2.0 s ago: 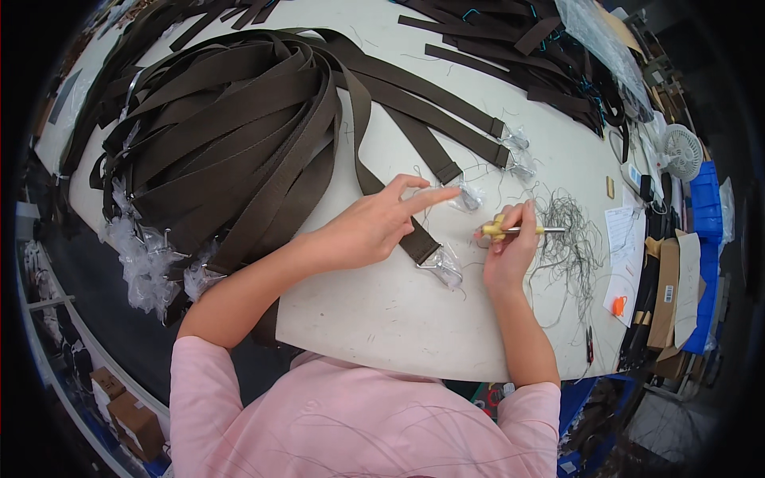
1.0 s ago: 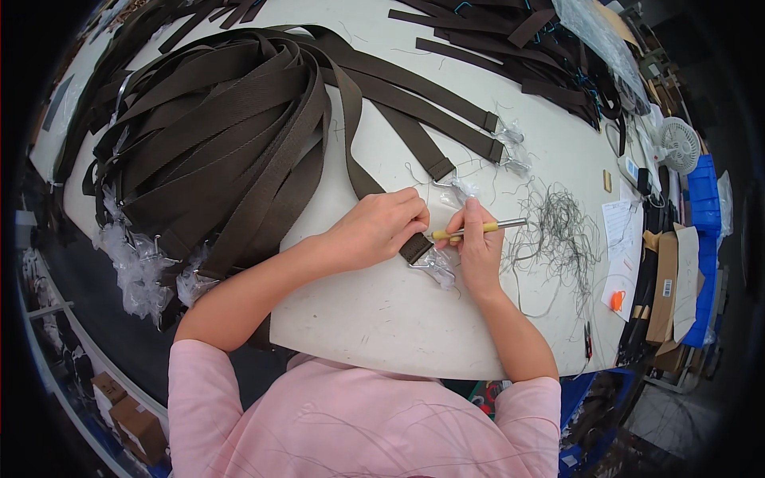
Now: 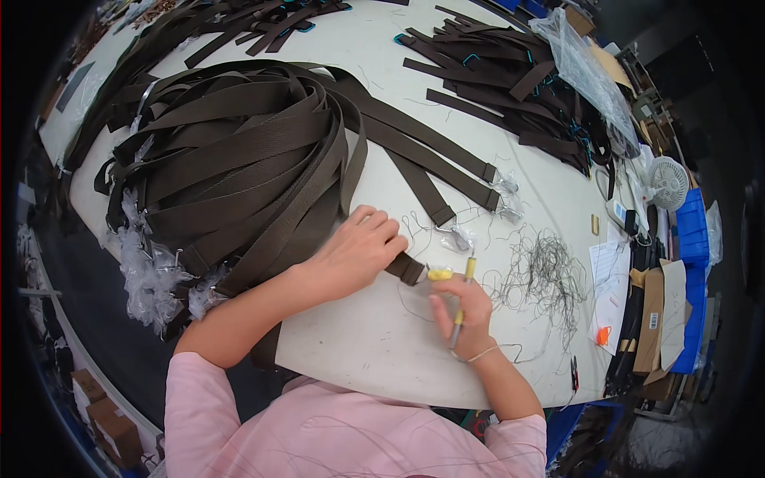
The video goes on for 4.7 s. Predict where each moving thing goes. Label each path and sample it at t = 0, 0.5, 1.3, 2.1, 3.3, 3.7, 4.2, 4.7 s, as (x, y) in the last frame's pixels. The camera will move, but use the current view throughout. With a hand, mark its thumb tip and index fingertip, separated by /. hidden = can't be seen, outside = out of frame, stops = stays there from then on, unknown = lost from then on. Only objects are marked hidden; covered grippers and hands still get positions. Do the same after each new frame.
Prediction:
yellow and silver thread-burning pen: (463, 302) (493, 285) (478, 263) (474, 263) (459, 269) (459, 269) (472, 259) (463, 268)
left hand: (386, 253)/(403, 247) (410, 283)/(410, 261) (411, 268)/(409, 261) (409, 267)/(409, 258) (399, 268)/(400, 262) (398, 265)/(399, 260) (397, 269)/(418, 249) (397, 272)/(417, 252)
right hand: (439, 293)/(440, 287) (486, 281)/(473, 252) (485, 238)/(458, 265) (477, 236)/(449, 262) (458, 241)/(433, 269) (461, 239)/(435, 269) (474, 233)/(450, 264) (463, 238)/(440, 274)

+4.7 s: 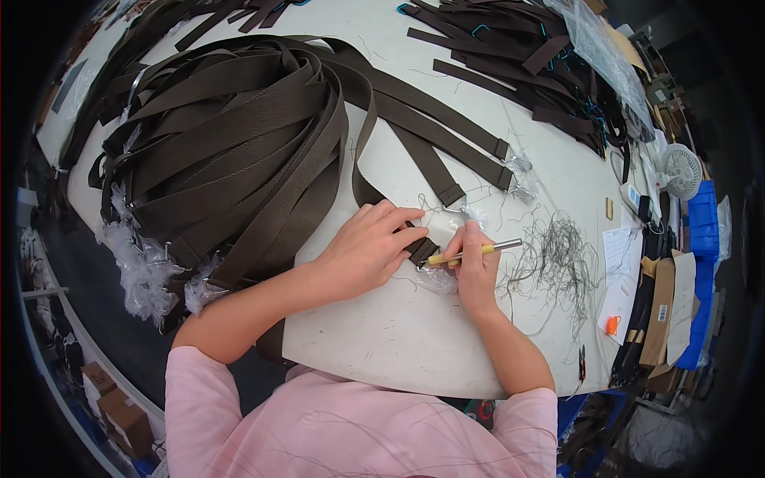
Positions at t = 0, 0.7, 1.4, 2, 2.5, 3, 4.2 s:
yellow and silver thread-burning pen: (473, 252) (473, 251) (474, 250) (473, 250) (515, 227) (488, 237) (484, 236)
left hand: (403, 255)/(424, 234) (403, 256)/(421, 236) (403, 256)/(421, 236) (403, 254)/(424, 234) (421, 251)/(416, 243) (417, 250)/(414, 245) (411, 242)/(417, 232)
right hand: (474, 220)/(449, 258) (471, 220)/(445, 253) (471, 220)/(445, 254) (472, 219)/(447, 255) (528, 200)/(501, 231) (491, 207)/(462, 240) (488, 207)/(459, 237)

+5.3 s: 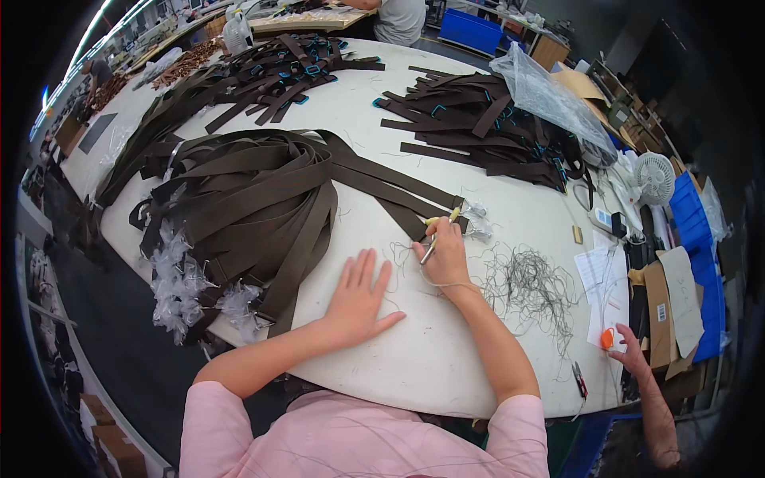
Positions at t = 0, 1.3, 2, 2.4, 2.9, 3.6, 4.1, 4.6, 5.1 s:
yellow and silver thread-burning pen: (440, 234) (436, 299) (426, 303) (446, 284) (431, 271) (428, 271) (432, 261) (423, 266) (421, 267)
dark olive strap with wrapped clasp: (402, 215) (346, 229) (347, 225) stops
left hand: (400, 320)/(390, 270) (371, 287)/(372, 283) (391, 288)/(392, 282) (384, 279)/(379, 280) (384, 276)/(381, 278) (382, 272)/(384, 270) (370, 278)/(373, 267) (381, 274)/(372, 274) (382, 273)/(373, 273)
right hand: (416, 244)/(429, 232) (414, 296)/(426, 293) (408, 300)/(416, 300) (423, 284)/(432, 271) (430, 244)/(418, 280) (427, 245)/(416, 278) (435, 235)/(420, 268) (421, 239)/(410, 273) (417, 240)/(405, 274)

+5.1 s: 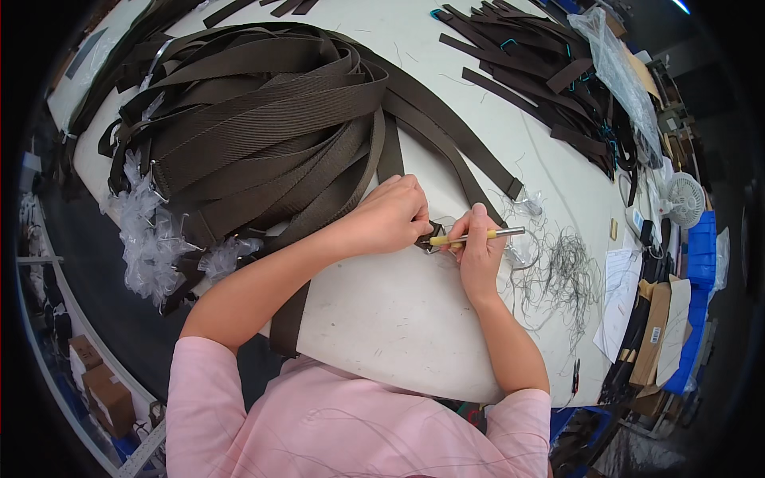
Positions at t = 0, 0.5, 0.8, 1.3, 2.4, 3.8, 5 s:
yellow and silver thread-burning pen: (477, 237) (477, 236) (506, 228) (489, 225) (511, 229) (483, 223) (483, 223)
left hand: (423, 229)/(412, 228) (425, 226)/(414, 223) (425, 218)/(416, 219) (425, 214)/(416, 216) (421, 215)/(429, 211) (421, 212)/(421, 210) (421, 210)/(420, 209)
right hand: (480, 203)/(455, 239) (480, 203)/(456, 237) (513, 197)/(487, 231) (494, 195)/(470, 223) (523, 200)/(490, 225) (486, 195)/(462, 219) (487, 194)/(461, 219)

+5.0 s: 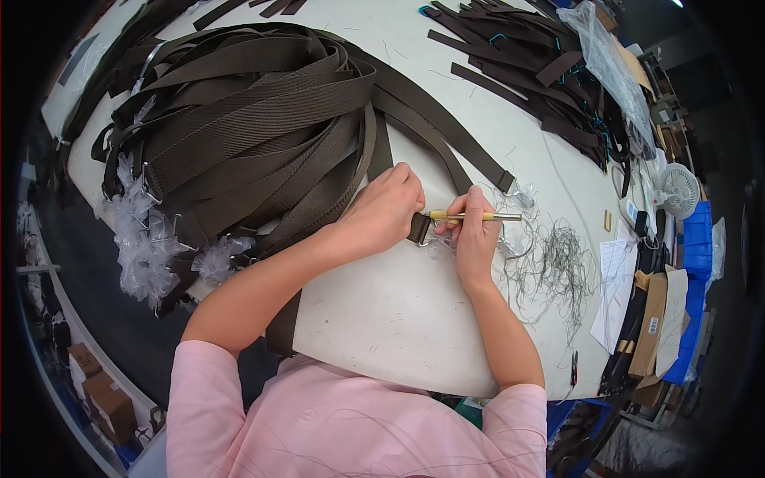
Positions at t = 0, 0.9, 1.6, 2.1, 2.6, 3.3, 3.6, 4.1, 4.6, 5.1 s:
yellow and silver thread-burning pen: (475, 216) (465, 255) (514, 232) (483, 230) (479, 236) (472, 232) stops
left hand: (413, 205)/(412, 204) (406, 210)/(413, 201) (404, 236)/(418, 225) (406, 234)/(408, 229) (408, 249)/(400, 239) stops
right hand: (478, 187)/(453, 212) (425, 256)/(448, 239) (515, 225)/(497, 206) (491, 201)/(457, 230) (482, 207)/(451, 231) (472, 203)/(443, 228) stops

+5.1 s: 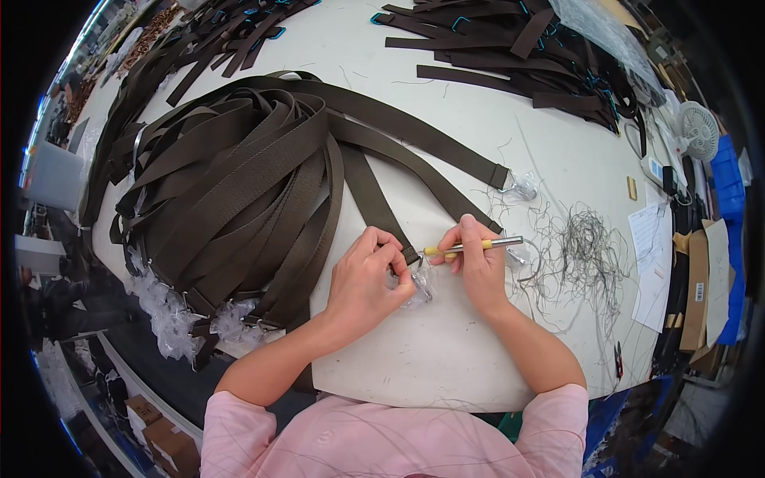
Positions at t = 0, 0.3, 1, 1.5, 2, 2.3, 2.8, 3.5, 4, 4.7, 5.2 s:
yellow and silver thread-burning pen: (472, 246) (484, 244) (466, 266) (474, 274) (508, 247) (500, 217) (487, 262) (476, 256) (519, 247) (472, 240) (470, 239)
dark olive strap with wrapped clasp: (368, 196) (370, 196) (353, 184) (352, 164) (365, 186) (369, 188) (370, 191) (370, 193) (369, 189) (383, 191) (383, 189)
dark olive strap with wrapped clasp: (427, 174) (427, 174) (427, 174) (394, 167) (421, 180) (423, 173) (413, 189) stops
left hand: (402, 277)/(394, 273) (396, 269)/(404, 250) (404, 247)/(408, 239) (398, 216)/(396, 210) (417, 269)/(421, 252) (422, 262)/(416, 256) (413, 249)/(410, 250) (414, 247)/(411, 249) (388, 257)/(398, 235) (396, 262)/(405, 251) (400, 252)/(400, 248)
right hand: (466, 216)/(443, 247) (473, 221)/(453, 233) (442, 273)/(443, 263) (448, 277)/(456, 274) (477, 242)/(487, 242) (467, 214)/(472, 205) (497, 232)/(465, 261) (467, 226)/(450, 259) (524, 216)/(495, 251) (469, 210)/(452, 245) (462, 208)/(446, 242)

